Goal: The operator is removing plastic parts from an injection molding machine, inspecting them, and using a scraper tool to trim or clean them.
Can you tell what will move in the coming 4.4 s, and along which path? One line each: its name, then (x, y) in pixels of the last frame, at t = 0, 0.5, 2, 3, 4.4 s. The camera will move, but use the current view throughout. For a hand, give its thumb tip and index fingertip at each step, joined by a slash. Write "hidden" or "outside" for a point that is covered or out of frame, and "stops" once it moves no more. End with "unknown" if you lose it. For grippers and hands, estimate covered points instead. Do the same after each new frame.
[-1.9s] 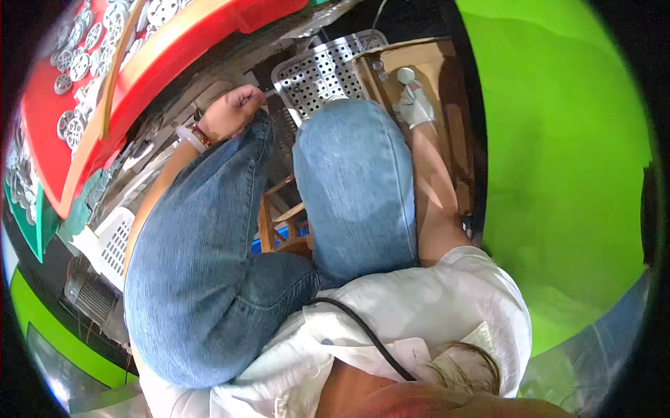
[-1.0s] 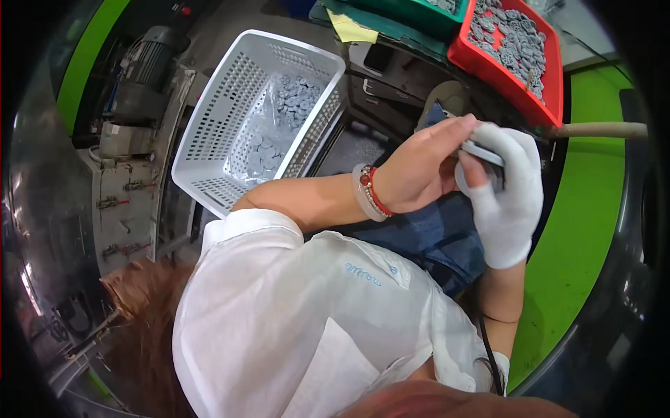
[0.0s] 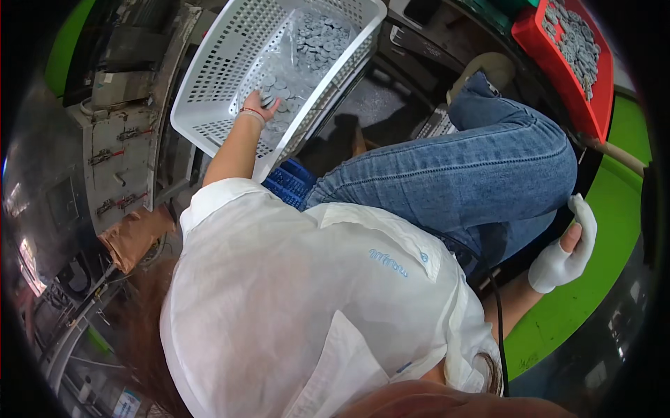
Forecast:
left hand: (256, 87)/(265, 90) (313, 43)/(316, 38) (513, 66)/(506, 82) (485, 96)/(477, 99) (487, 98)/(479, 102)
right hand: (580, 224)/(578, 204) (552, 244)/(554, 236) (459, 217)/(456, 232) (480, 198)/(479, 206) unknown

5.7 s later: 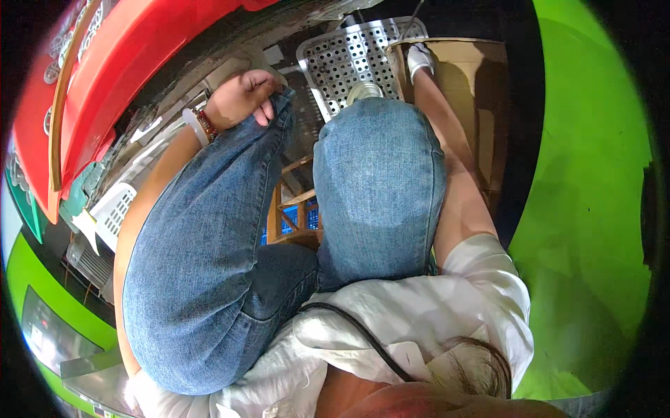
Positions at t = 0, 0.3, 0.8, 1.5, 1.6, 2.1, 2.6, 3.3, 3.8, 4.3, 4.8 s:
handful of gray plastic discs: (419, 49) (418, 50) (417, 50) (429, 109) (437, 119) (397, 344) (199, 315) (174, 231) (179, 181) hidden hidden
left hand: (274, 84)/(279, 89) (273, 84)/(280, 91) (277, 83)/(281, 91) (254, 92)/(264, 85) (232, 122)/(244, 113) outside (174, 366)/(188, 378) (152, 259)/(154, 258) (171, 201)/(184, 191) (150, 211)/(152, 203) (342, 370)/(348, 344)
right hand: (413, 45)/(414, 48) (411, 45)/(413, 45) (408, 44)/(415, 48) (444, 108)/(439, 110) (451, 123)/(447, 126) outside (226, 385)/(210, 396) outside (320, 111)/(296, 81) (280, 177)/(274, 166) (257, 185)/(247, 141)

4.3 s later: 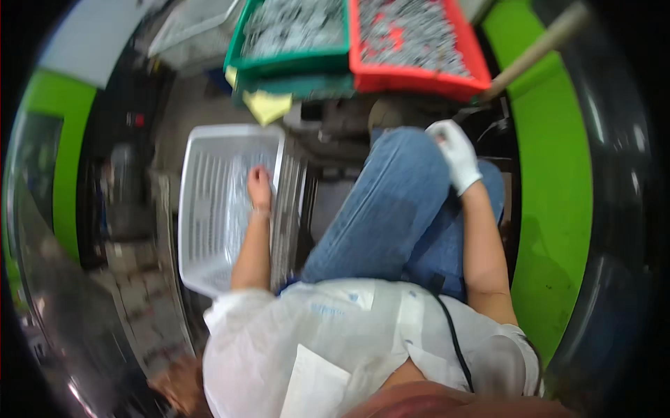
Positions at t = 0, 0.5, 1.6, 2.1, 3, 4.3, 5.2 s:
handful of perforated gray disc inserts: hidden hidden hidden hidden hidden (400, 42) (389, 17)
left hand: (262, 169)/(265, 168) (463, 179)/(463, 175) (475, 185)/(457, 179) (473, 183)/(456, 177) (471, 182)/(460, 175) (398, 48)/(399, 41) outside/(402, 4)
right hand: (436, 139)/(434, 136) (422, 144)/(422, 131) (424, 139)/(413, 137) (417, 143)/(411, 140) (411, 157)/(411, 149) (432, 149)/(430, 149) (431, 153)/(427, 151)

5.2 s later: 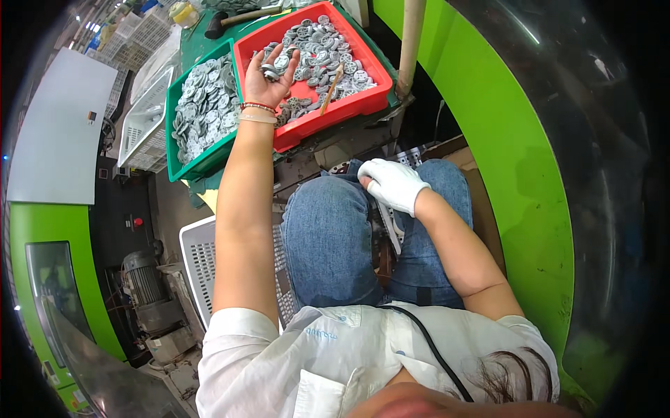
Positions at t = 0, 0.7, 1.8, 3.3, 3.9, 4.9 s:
handful of perforated gray disc inserts: (276, 66) (297, 71) (453, 138) hidden hidden hidden
green sliding machine door with window: (591, 152) (591, 152) (591, 152) (586, 48) hidden hidden
perforated gray disc insert: hidden hidden hidden hidden (451, 98) (463, 123)
left hand: (262, 52)/(282, 46) (301, 70)/(295, 64) (453, 146)/(456, 135) (461, 181)/(463, 173) (439, 107)/(440, 96) (448, 132)/(461, 120)
right hand: (367, 181)/(365, 179) (369, 184)/(369, 182) (525, 295)/(524, 294) unknown

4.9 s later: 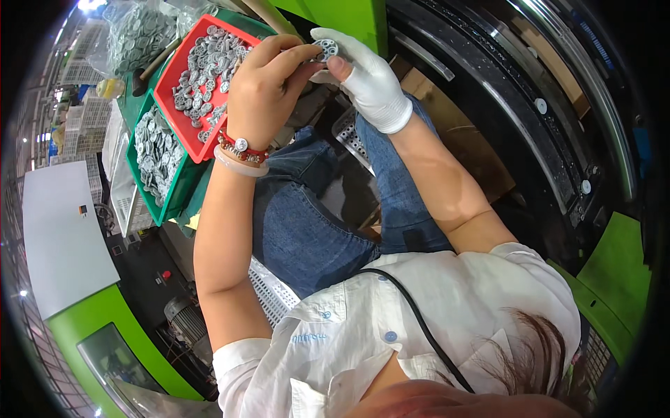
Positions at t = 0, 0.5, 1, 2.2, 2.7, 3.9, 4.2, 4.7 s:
perforated gray disc insert: (325, 49) (356, 31) (568, 86) hidden hidden hidden hidden hidden
left hand: (315, 67)/(317, 48) (336, 46)/(344, 28) (446, 81)/(464, 75) (452, 109)/(469, 106) (483, 118)/(498, 115) (489, 120)/(504, 119) stops
right hand: (329, 56)/(315, 36) (366, 43)/(345, 20) (582, 111)/(568, 67) unknown

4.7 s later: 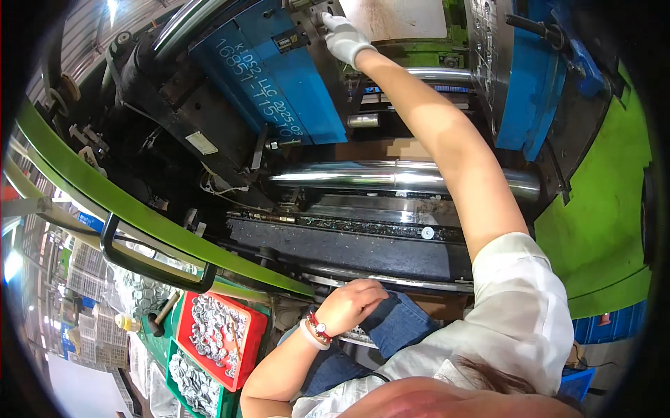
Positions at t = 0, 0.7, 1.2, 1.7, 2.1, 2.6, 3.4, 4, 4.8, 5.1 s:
handful of perforated gray disc inserts: hidden (325, 271) (309, 262) (322, 267) (324, 268) (329, 272) (332, 275) (337, 277) (315, 267) (316, 266)
perforated gray disc insert: hidden hidden (317, 238) (320, 237) (323, 236) (344, 73) (333, 38) hidden hidden hidden
perforated gray disc insert: hidden hidden hidden (324, 264) (326, 264) hidden hidden hidden (324, 256) (318, 246)
left hand: (379, 303)/(385, 296) (336, 260)/(334, 258) (324, 251)/(311, 239) (310, 246)/(320, 235) (317, 249)/(315, 237) (326, 253)/(320, 234) (330, 256)/(328, 240) (337, 258)/(336, 244) (291, 242)/(316, 239) (296, 239)/(319, 236)
right hand: (327, 28)/(323, 15) (328, 247)/(326, 247) (324, 240)/(322, 237) (329, 236)/(321, 229) (333, 243)/(316, 226) (346, 81)/(344, 68) (333, 41)/(332, 34) (340, 53)/(337, 38) (328, 264)/(315, 251) (327, 253)/(317, 239)

